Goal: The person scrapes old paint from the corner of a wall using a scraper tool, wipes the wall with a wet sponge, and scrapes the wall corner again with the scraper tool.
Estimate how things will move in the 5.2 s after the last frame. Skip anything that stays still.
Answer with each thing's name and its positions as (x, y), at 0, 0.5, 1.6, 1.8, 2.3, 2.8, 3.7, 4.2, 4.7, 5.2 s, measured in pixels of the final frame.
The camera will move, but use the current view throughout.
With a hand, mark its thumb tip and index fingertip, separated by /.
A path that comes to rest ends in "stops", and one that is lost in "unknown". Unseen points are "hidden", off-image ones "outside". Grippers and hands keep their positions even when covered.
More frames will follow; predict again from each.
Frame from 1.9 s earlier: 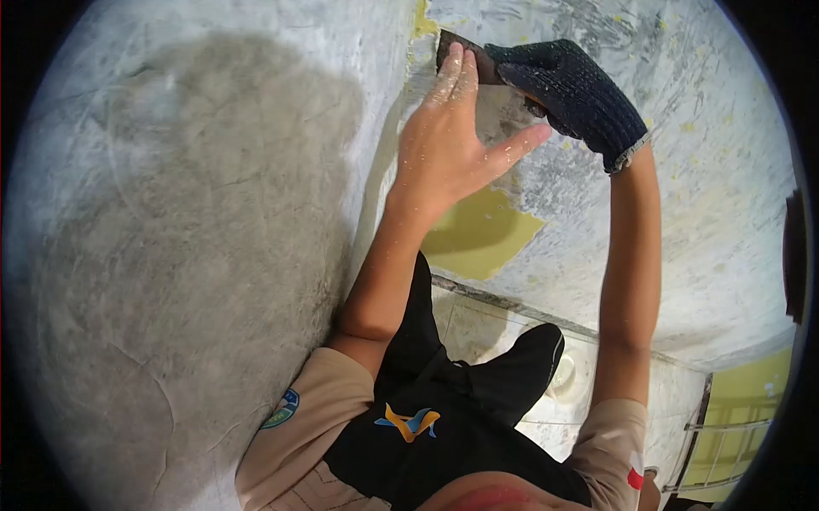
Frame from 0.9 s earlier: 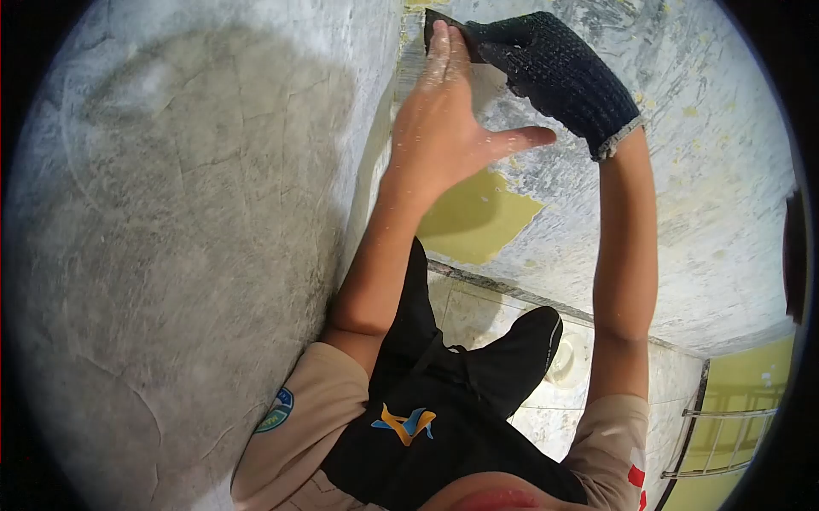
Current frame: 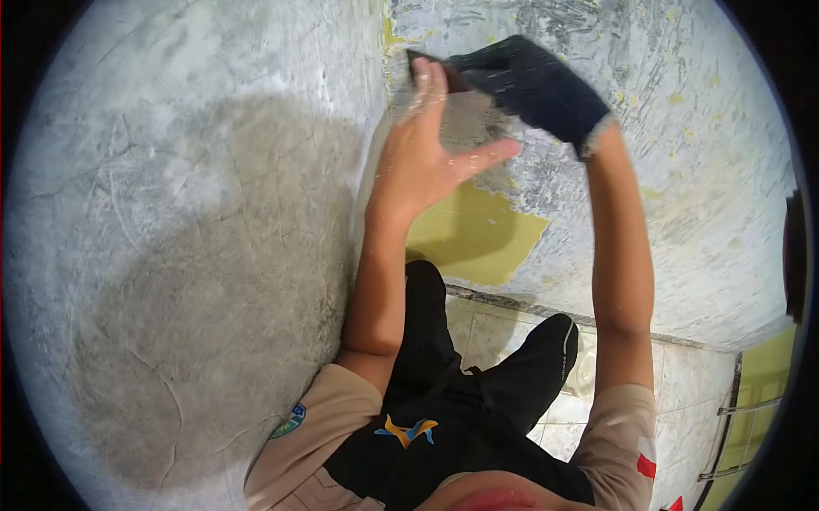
metal paint scraper with orange handle: (458, 75) (445, 70) (454, 71) (437, 73) (436, 79) (457, 57) (449, 56) (430, 54) stops
left hand: (508, 153)/(422, 67) (506, 147)/(427, 56) (486, 140)/(416, 56) (487, 139)/(413, 57) (491, 148)/(417, 64) (500, 145)/(418, 56) (504, 130)/(415, 59) (485, 104)/(398, 42) (474, 104)/(396, 35) (498, 108)/(400, 32)
right hand: (478, 86)/(457, 67) (485, 87)/(454, 63) (457, 79)/(447, 65) (454, 75)/(447, 63) (451, 82)/(442, 72) (470, 71)/(466, 63) (462, 60)/(455, 49) (458, 70)/(444, 54) (450, 66)/(454, 49) (451, 65)/(443, 45)

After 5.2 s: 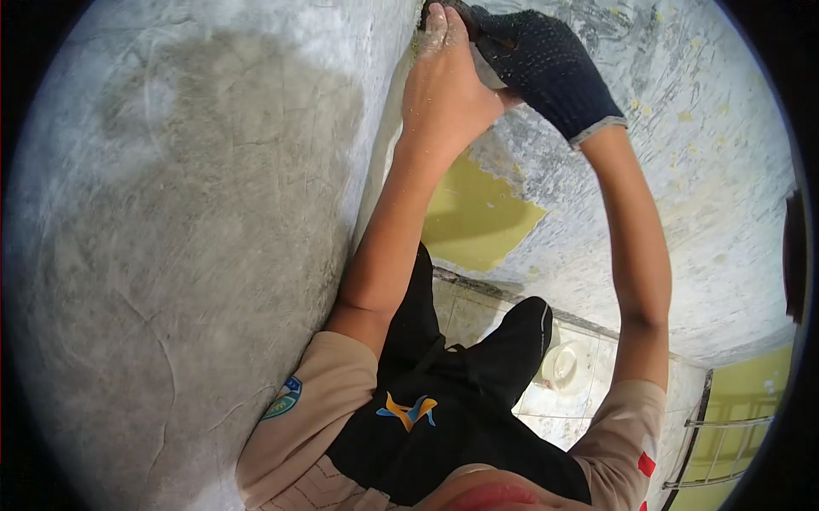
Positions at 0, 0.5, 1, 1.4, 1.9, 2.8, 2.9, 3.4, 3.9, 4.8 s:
metal paint scraper with orange handle: (468, 24) (472, 27) (478, 34) (474, 38) (476, 37) (467, 26) (465, 31) outside (441, 138) (419, 143)
left hand: (527, 92)/(446, 4) (519, 89)/(446, 5) (518, 89)/(444, 10) (520, 96)/(445, 15) (524, 111)/(449, 24) (517, 103)/(441, 18) (516, 104)/(440, 20) (517, 205)/(487, 129) (482, 305)/(510, 265) unknown
right hand: (490, 44)/(483, 25) (493, 36)/(490, 22) (499, 47)/(493, 28) (495, 52)/(488, 36) (487, 50)/(480, 31) (480, 40)/(471, 19) (486, 51)/(478, 25) (491, 9)/outside (451, 163)/(453, 131) (431, 148)/(407, 154)

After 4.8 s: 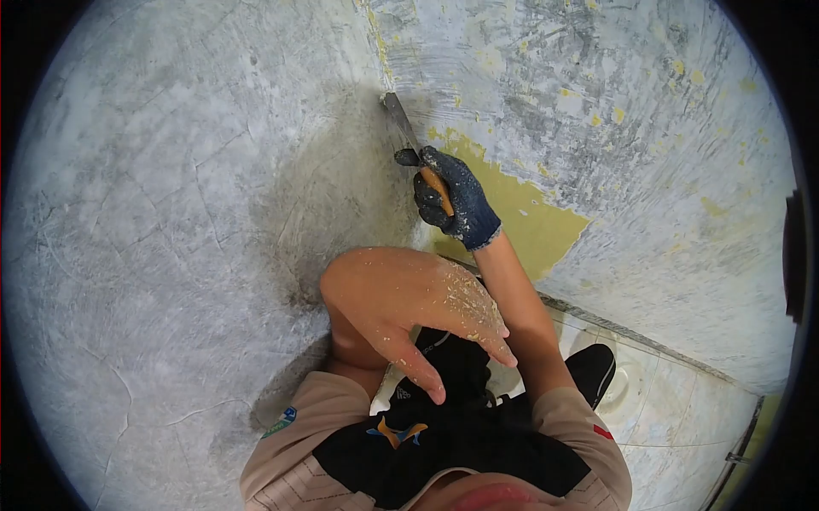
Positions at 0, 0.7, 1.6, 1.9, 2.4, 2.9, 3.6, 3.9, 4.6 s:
metal paint scraper with orange handle: (416, 149) (399, 126) (397, 124) (382, 105) (379, 99) (382, 95) (401, 124) (397, 109) (419, 167)
right hand: (429, 154)/(403, 164) (409, 126)/(399, 144) (411, 129)/(399, 147) (416, 148)/(401, 158) (396, 117)/(382, 130) (397, 90)/(382, 104) (396, 86)/(378, 101) (412, 125)/(388, 140) (435, 160)/(418, 177)

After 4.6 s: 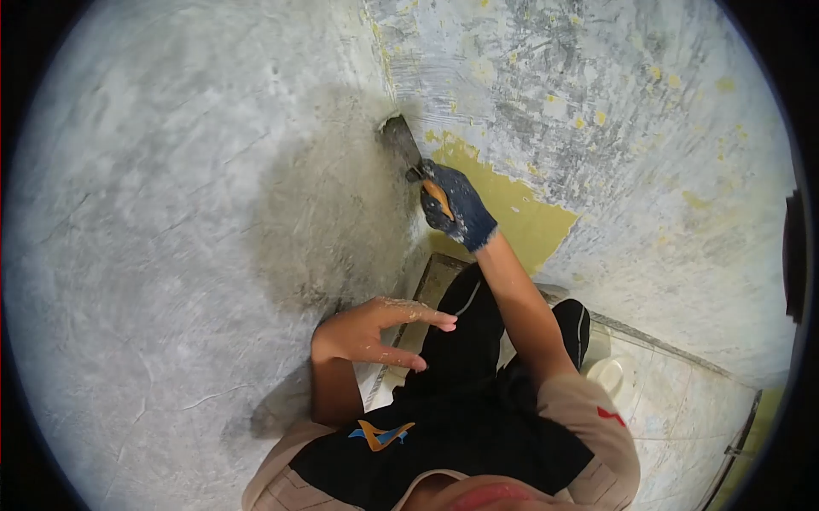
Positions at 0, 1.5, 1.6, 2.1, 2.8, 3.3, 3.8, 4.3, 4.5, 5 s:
metal paint scraper with orange handle: (417, 167) (622, 266) (644, 284) (548, 396) (558, 415) hidden hidden hidden hidden hidden
left hand: (424, 370)/(452, 323) (463, 275)/(459, 292) (490, 260)/(478, 262) unknown
right hand: (432, 161)/(416, 177) (636, 296)/(608, 270) (659, 323)/(634, 293) (543, 406)/(542, 393) (553, 433)/(553, 421) unknown

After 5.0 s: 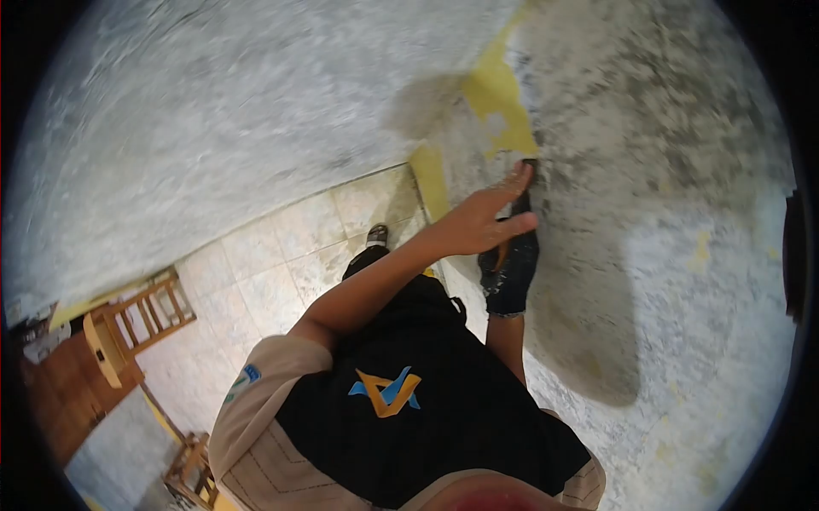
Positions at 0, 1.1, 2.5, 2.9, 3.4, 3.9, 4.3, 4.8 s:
metal paint scraper with orange handle: (523, 199) (516, 186) (438, 182) (453, 173) (489, 177) (524, 202) stops
left hand: (532, 224)/(524, 168) (534, 225)/(520, 155) (448, 193)/(414, 138) (367, 200)/(354, 198) (501, 196)/(485, 137) (544, 234)/(527, 168) (549, 234)/(529, 165) unknown
right hand: (518, 219)/(518, 195) (503, 221)/(517, 196) (458, 200)/(446, 195) (464, 180)/(451, 169) (486, 201)/(487, 182) (518, 229)/(512, 224) (518, 227)/(512, 230) (522, 218)/(517, 221)

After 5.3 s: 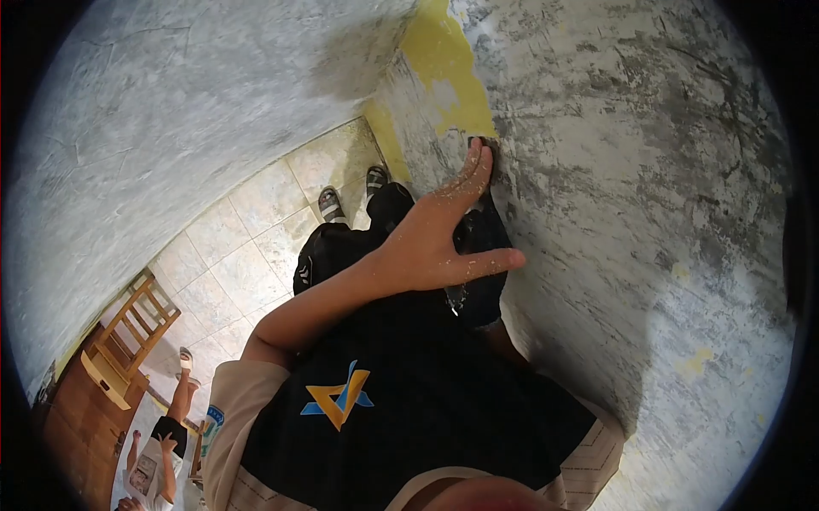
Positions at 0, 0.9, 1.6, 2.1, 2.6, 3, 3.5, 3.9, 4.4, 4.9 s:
metal paint scraper with orange handle: (481, 192) (485, 195) (462, 178) (418, 186) (409, 159) (407, 154) (410, 147) (410, 149) (428, 138) (410, 145)
left hand: (511, 273)/(485, 157) (516, 265)/(476, 158) (482, 218)/(466, 161) (399, 169)/(398, 146) (429, 146)/(422, 151) (434, 142)/(406, 142) (430, 134)/(415, 140) (430, 137)/(426, 140) (452, 119)/(447, 128) (425, 128)/(424, 135)
right hand: (486, 215)/(479, 218) (470, 217)/(465, 221) (446, 211)/(441, 216) (407, 187)/(399, 198) (408, 155)/(391, 156) (405, 147)/(400, 143) (408, 138)/(398, 139) (408, 139)/(400, 141) (428, 130)/(411, 134) (408, 137)/(399, 136)

